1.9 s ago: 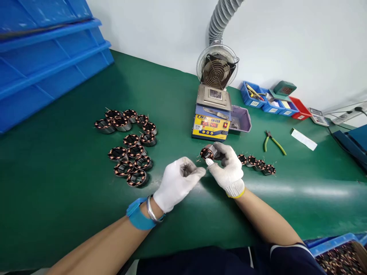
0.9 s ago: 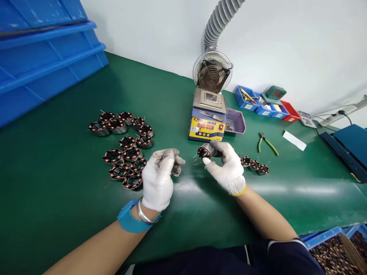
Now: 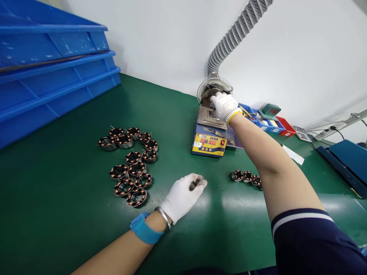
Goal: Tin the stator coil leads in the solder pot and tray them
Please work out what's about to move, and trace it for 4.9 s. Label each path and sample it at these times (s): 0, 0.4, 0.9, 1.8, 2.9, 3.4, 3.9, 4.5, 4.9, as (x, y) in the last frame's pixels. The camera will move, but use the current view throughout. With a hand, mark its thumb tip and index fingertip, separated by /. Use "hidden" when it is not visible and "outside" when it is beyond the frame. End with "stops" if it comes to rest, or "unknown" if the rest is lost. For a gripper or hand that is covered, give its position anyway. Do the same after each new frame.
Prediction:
copper-wound stator: (214, 102) (216, 99) (184, 163) (225, 106) (222, 109) (231, 110) (282, 188) (273, 190) (273, 190)
copper-wound stator: (150, 156) (150, 156) (150, 156) hidden hidden (184, 163) (192, 179) (195, 182) (198, 176)
left hand: (205, 182)/(204, 181) (204, 180)/(202, 176) (188, 172)/(185, 156) (186, 170)/(175, 156) (194, 177)/(189, 161) (191, 174)/(186, 166) (198, 182)/(193, 177) (204, 187)/(200, 175) (198, 182)/(198, 169)
right hand: (217, 109)/(213, 103) (215, 106)/(216, 98) (183, 168)/(184, 151) (222, 110)/(225, 104) (220, 112)/(223, 106) (231, 113)/(231, 108) (280, 186)/(274, 183) (206, 188)/(201, 176) (201, 182)/(202, 166)

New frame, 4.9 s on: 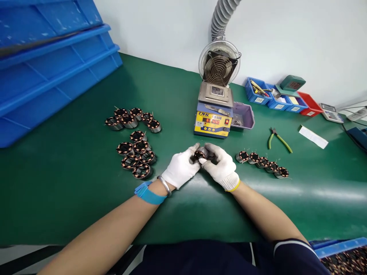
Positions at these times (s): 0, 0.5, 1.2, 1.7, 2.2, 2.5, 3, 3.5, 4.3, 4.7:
copper-wound stator: (200, 155) (205, 155) (206, 154) (228, 116) (222, 69) (220, 73) (217, 73) (184, 142) (227, 84) (228, 84)
left hand: (199, 160)/(200, 148) (198, 154)/(195, 160) (187, 155)/(188, 162) (203, 161)/(201, 160) (207, 165)/(204, 160) (206, 166)/(205, 160) (201, 153)/(197, 143) (184, 149)/(178, 130) (196, 160)/(192, 144) (197, 161)/(192, 144)
right hand: (201, 160)/(204, 145) (204, 159)/(206, 145) (204, 157)/(208, 144) (223, 122)/(226, 109) (223, 84)/(222, 73) (221, 87)/(221, 76) (215, 80)/(217, 72) (186, 139)/(190, 147) (225, 86)/(228, 85) (226, 86)/(229, 84)

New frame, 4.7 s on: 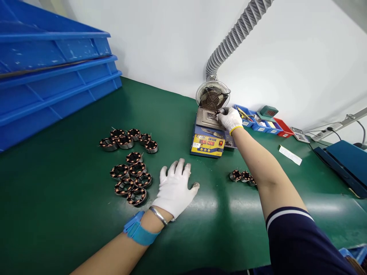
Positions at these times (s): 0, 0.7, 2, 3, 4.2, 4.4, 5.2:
copper-wound stator: (221, 113) (219, 120) (200, 190) (200, 200) (198, 206) (198, 207) (198, 212)
green-handled cutting pliers: hidden hidden (259, 158) (256, 172) (223, 214) stops
left hand: (194, 182)/(189, 165) (199, 178)/(190, 159) (211, 203)/(207, 186) (207, 219)/(209, 203) (199, 222)/(208, 210) (199, 222)/(208, 210) (200, 230)/(203, 221)
right hand: (219, 114)/(221, 112) (217, 122)/(217, 121) (253, 164)/(263, 155) (256, 181)/(250, 166) (231, 231)/(219, 221) (230, 229)/(220, 221) (229, 232)/(219, 223)

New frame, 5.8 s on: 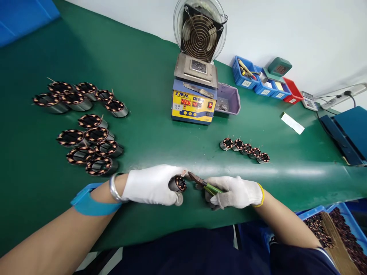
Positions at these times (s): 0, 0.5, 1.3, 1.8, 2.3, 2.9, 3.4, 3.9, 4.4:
copper-wound stator: (178, 183) (177, 186) (179, 180) (183, 153) (179, 152) (196, 183) (240, 172) (276, 163) (276, 163)
copper-wound stator: (102, 166) (102, 166) (102, 166) (102, 166) (102, 166) hidden hidden hidden (168, 157)
green-handled cutting pliers: (205, 186) (205, 184) (216, 179) (221, 170) (221, 169) (240, 168) stops
left hand: (178, 198)/(186, 189) (178, 199)/(189, 186) (183, 198)/(194, 176) (192, 167)/(187, 146) (191, 162)/(178, 142) (202, 211)/(210, 174) (150, 185)/(144, 156) (149, 155)/(140, 137) (176, 156)/(174, 154)
right hand: (212, 204)/(209, 199) (209, 202)/(210, 199) (215, 192)/(208, 181) (224, 179)/(224, 164) (218, 176)/(223, 159) (205, 201)/(202, 187) unknown

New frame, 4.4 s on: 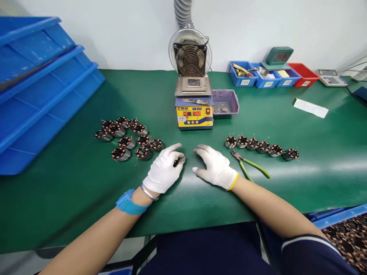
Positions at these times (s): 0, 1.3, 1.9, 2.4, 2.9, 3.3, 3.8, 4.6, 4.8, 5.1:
copper-wound stator: (178, 160) (191, 159) (192, 158) (197, 151) (198, 149) (198, 149) (208, 70) (193, 60) (190, 64) (173, 114)
left hand: (184, 159)/(183, 158) (197, 161)/(194, 147) (194, 162)/(187, 142) (172, 154)/(177, 161) (164, 152)/(171, 161) (178, 158)/(177, 168) (197, 164)/(198, 166) (195, 162)/(197, 161) (184, 149)/(184, 144) (174, 146)/(168, 132)
right hand: (196, 171)/(195, 152) (197, 157)/(196, 153) (194, 161)/(194, 146) (194, 154)/(199, 143) (195, 152)/(201, 142) (195, 153)/(202, 142) (205, 76)/(208, 63) (194, 70)/(194, 57) (186, 72)/(190, 62) (168, 119)/(172, 102)

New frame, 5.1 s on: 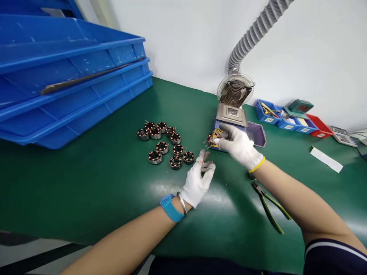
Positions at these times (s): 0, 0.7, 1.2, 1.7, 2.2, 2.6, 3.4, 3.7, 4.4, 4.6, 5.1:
copper-wound stator: (217, 138) (228, 138) (233, 93) (242, 92) (243, 98) (237, 101) (237, 100) (235, 102) (334, 196) (325, 221) (315, 210)
copper-wound stator: (188, 157) (188, 157) (188, 157) (188, 157) (188, 157) (188, 157) (188, 155) (195, 160) (210, 171) (205, 168) (206, 170)
left hand: (212, 167)/(205, 152) (215, 172)/(204, 152) (217, 176)/(212, 157) (218, 178)/(214, 160) (218, 178)/(216, 161) (218, 178)/(218, 162) (211, 168)/(203, 155) (208, 167)/(200, 154) (222, 181)/(216, 167) (220, 174)/(210, 157) (215, 174)/(210, 154)
right hand: (213, 142)/(217, 127) (224, 142)/(225, 133) (235, 100)/(230, 101) (241, 98)/(240, 91) (236, 101)/(240, 102) (231, 105)/(236, 103) (231, 104)/(236, 101) (231, 106)/(235, 103) (332, 197)/(324, 190) (322, 221)/(318, 220) (234, 199)/(232, 178)

